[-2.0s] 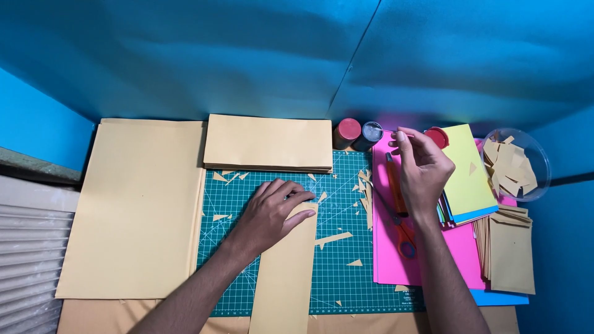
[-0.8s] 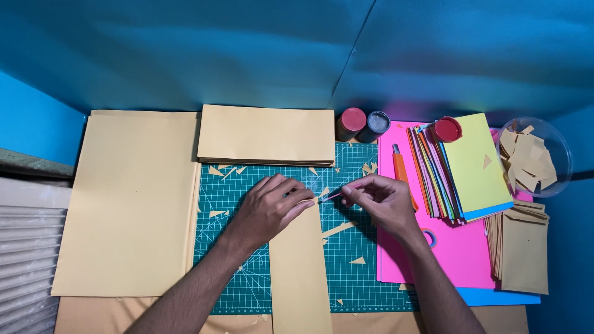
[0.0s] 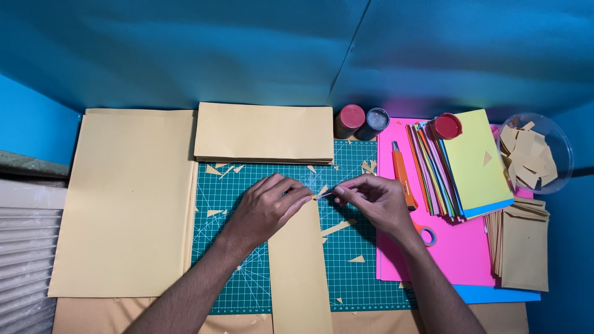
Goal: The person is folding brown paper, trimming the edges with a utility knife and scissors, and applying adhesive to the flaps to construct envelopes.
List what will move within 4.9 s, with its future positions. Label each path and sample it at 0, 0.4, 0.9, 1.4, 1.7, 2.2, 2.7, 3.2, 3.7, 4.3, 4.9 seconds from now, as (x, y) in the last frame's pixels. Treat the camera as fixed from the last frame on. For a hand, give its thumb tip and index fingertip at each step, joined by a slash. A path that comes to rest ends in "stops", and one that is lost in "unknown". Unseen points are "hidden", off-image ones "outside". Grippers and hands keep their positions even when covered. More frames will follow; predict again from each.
thin pink glue applicator stick: (328, 194) (324, 194) (322, 195) (319, 195) (361, 162) (390, 121) (388, 125) stops
left hand: (306, 201)/(309, 193) (306, 201)/(309, 192) (309, 209)/(309, 193) (309, 210)/(308, 192) (308, 212)/(309, 195) (314, 225)/(313, 194) (311, 223)/(318, 195) (309, 221)/(316, 192) (309, 222)/(304, 183) (308, 210)/(310, 199) (300, 199)/(304, 200)
right hand: (338, 192)/(336, 185) (334, 192)/(332, 185) (333, 193)/(329, 186) (333, 194)/(329, 185) (373, 165)/(373, 161) (404, 125)/(404, 118) (397, 130)/(405, 116) (345, 172)/(348, 157) (315, 209)/(316, 191) (317, 205)/(315, 201) (323, 198)/(322, 197)

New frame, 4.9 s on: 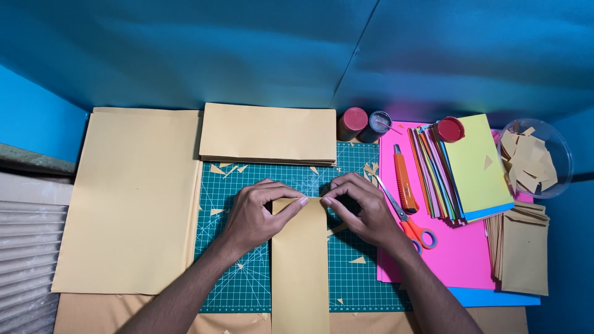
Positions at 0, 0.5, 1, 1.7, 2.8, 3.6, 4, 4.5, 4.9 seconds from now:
long brown paper envelope: (300, 262) (307, 257) (309, 253) (296, 199) (300, 204) (305, 225) (300, 219) (293, 229) (288, 203)
left hand: (302, 199)/(306, 200) (290, 189)/(292, 186) (287, 183)/(290, 179) (266, 166)/(229, 138) (261, 187)/(267, 181) (288, 211)/(291, 204) (284, 204)/(289, 195) (287, 203)/(292, 193) (254, 174)/(242, 136)
right hand: (325, 199)/(324, 198) (336, 188)/(334, 188) (340, 184)/(336, 182) (330, 215)/(330, 172) (345, 183)/(347, 174) (345, 185)/(349, 163) (344, 184)/(350, 159) (332, 211)/(325, 194) (338, 220)/(332, 188)

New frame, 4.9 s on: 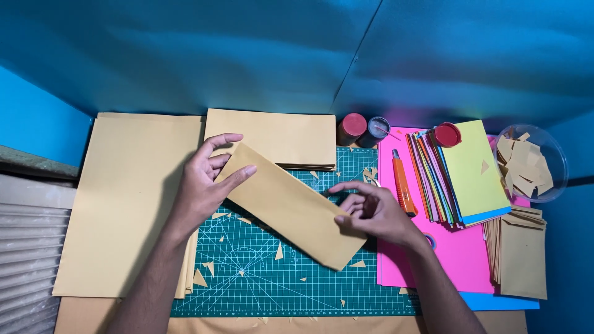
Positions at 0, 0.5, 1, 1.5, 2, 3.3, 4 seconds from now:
long brown paper envelope: (289, 206) (295, 244) (277, 250) (273, 249) stops
thin pink glue applicator stick: (389, 134) (389, 134) (389, 134) (389, 134) (387, 130) (387, 133) (332, 175)
left hand: (256, 177)/(244, 140) (276, 180)/(270, 167) (302, 214)/(285, 205) (296, 213)/(287, 211) (293, 213)/(289, 219) (293, 214)/(289, 218) (289, 214)/(284, 219)
right hand: (338, 223)/(332, 191) (315, 244)/(311, 218) (293, 246)/(309, 221) (377, 165)/(395, 152) (394, 133)/(393, 123) (396, 135)/(395, 130) (343, 187)/(340, 172)

